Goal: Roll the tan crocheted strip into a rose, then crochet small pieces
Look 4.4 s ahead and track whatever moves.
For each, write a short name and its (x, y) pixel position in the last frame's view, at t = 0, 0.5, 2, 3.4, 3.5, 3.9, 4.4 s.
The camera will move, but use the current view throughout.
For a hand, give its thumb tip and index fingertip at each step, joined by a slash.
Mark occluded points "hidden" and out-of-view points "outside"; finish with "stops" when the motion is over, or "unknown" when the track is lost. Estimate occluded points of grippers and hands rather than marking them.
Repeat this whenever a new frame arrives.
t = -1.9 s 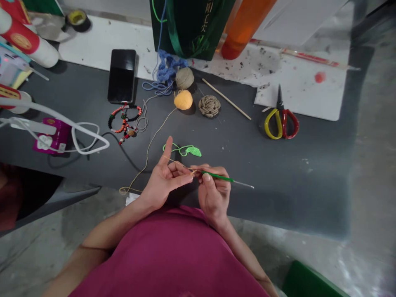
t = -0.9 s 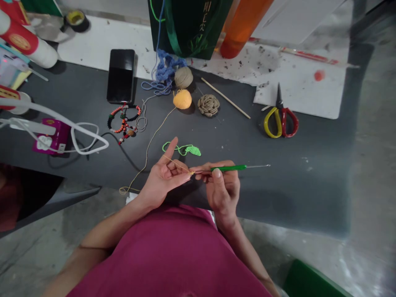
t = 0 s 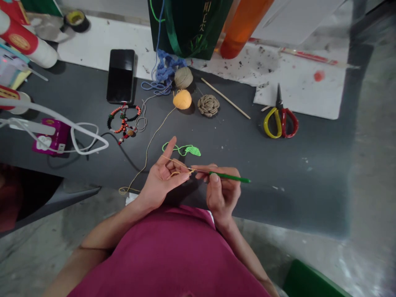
green-handled crochet hook: (230, 177) (224, 175) (221, 173) (224, 198) (217, 200) (230, 185) (223, 171)
left hand: (191, 174)/(174, 136) (192, 174)/(178, 138) (192, 179)/(187, 147) (192, 175)/(175, 134) (192, 176)/(177, 136) (190, 177)/(185, 146) (193, 179)/(190, 145)
right hand: (210, 174)/(209, 172) (211, 174)/(210, 172) (209, 175)/(208, 174) (201, 183)/(195, 181) (197, 182)/(192, 181) (209, 180)/(208, 177) (211, 171)/(207, 171)

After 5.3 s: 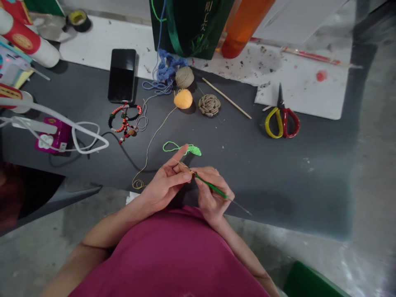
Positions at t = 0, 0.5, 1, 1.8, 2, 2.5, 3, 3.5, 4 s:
green-handled crochet hook: (214, 188) (232, 179) (230, 172) (210, 195) (219, 184) (234, 175) (222, 171) (220, 176) (217, 178)
left hand: (192, 175)/(189, 147) (191, 176)/(189, 147) (191, 182)/(197, 154) (193, 173)/(186, 146) (194, 174)/(188, 146) (192, 175)/(191, 150) (195, 181)/(193, 149) (194, 178)/(191, 148) (195, 178)/(189, 146)
right hand: (195, 178)/(195, 176) (214, 177)/(212, 174) (218, 173)/(212, 173) (192, 179)/(191, 175) (201, 177)/(200, 174) (217, 174)/(213, 174) (205, 171)/(202, 170) (201, 175)/(199, 173) (193, 177)/(196, 177)

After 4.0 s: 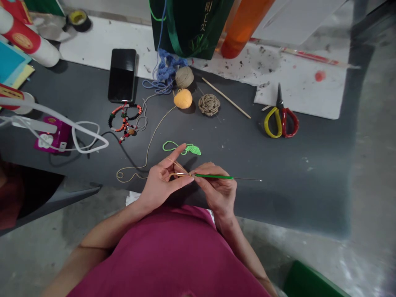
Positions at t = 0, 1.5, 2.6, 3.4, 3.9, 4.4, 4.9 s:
green-handled crochet hook: (217, 177) (224, 167) (235, 176) (229, 190) (217, 200) (236, 177) (227, 177)
left hand: (195, 177)/(189, 145) (191, 176)/(188, 147) (190, 177)/(188, 147) (187, 176)/(185, 149) (192, 176)/(193, 152) stops
right hand: (193, 176)/(196, 176) (212, 169)/(210, 168) (215, 176)/(209, 175) (203, 183)/(198, 179) (196, 183)/(195, 181) (218, 177)/(214, 175) (208, 177)/(206, 174)

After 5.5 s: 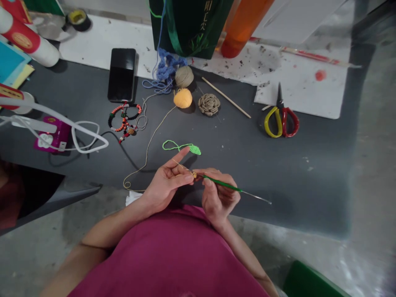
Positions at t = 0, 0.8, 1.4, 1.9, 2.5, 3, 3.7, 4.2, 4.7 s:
green-handled crochet hook: (223, 184) (231, 172) (213, 192) (234, 175) (222, 171) (222, 176) (217, 169) (221, 174) (220, 176)
left hand: (196, 177)/(192, 149) (193, 178)/(194, 155) (195, 173)/(190, 148) (192, 172)/(189, 148) (193, 173)/(192, 148) (195, 175)/(187, 144) (195, 176)/(188, 146) (194, 176)/(182, 144) (193, 174)/(182, 142)
right hand: (205, 179)/(205, 177) (220, 174)/(213, 174) (194, 178)/(193, 175) (216, 174)/(211, 173) (207, 171)/(203, 169) (204, 175)/(201, 172) stops

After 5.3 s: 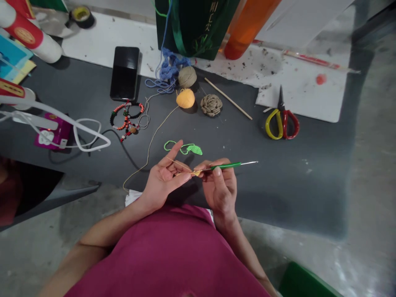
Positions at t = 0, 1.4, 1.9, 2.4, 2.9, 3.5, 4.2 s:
green-handled crochet hook: (226, 166) (238, 189) (228, 192) (221, 193) (232, 185) (233, 175) (218, 197)
left hand: (192, 174)/(184, 140) (191, 170)/(181, 141) (187, 171)/(182, 145) (193, 171)/(178, 139) (193, 174)/(188, 146) (194, 176)/(192, 149) (196, 177)/(188, 145)
right hand: (215, 168)/(211, 167) (211, 183)/(208, 179) (205, 182)/(200, 178) (201, 179)/(195, 176) (210, 181)/(209, 176) (217, 175)/(212, 173) (199, 182)/(198, 179)

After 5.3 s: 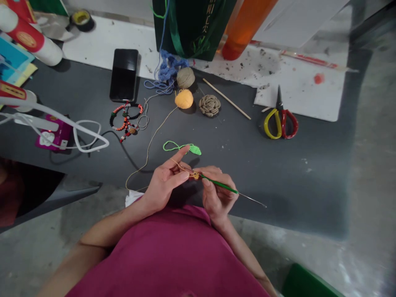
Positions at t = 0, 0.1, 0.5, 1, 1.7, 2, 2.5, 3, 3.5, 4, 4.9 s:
green-handled crochet hook: (223, 186) (223, 186) (223, 180) (225, 187) (234, 187) (228, 187) (228, 174) (232, 172) stops
left hand: (192, 174)/(191, 147) (193, 174)/(190, 147) (196, 180)/(187, 143) (192, 173)/(184, 142) (192, 172)/(186, 144) (195, 177)/(183, 143) (196, 178)/(176, 140) (193, 176)/(176, 139) (191, 176)/(175, 136) (191, 176)/(178, 137) (192, 175)/(180, 138)
right hand: (203, 179)/(202, 176) (202, 179)/(201, 177) (205, 177)/(204, 175) (205, 180)/(204, 177) (215, 182)/(215, 179) (210, 180)/(210, 177) (216, 173)/(213, 172) (220, 173)/(216, 172) stops

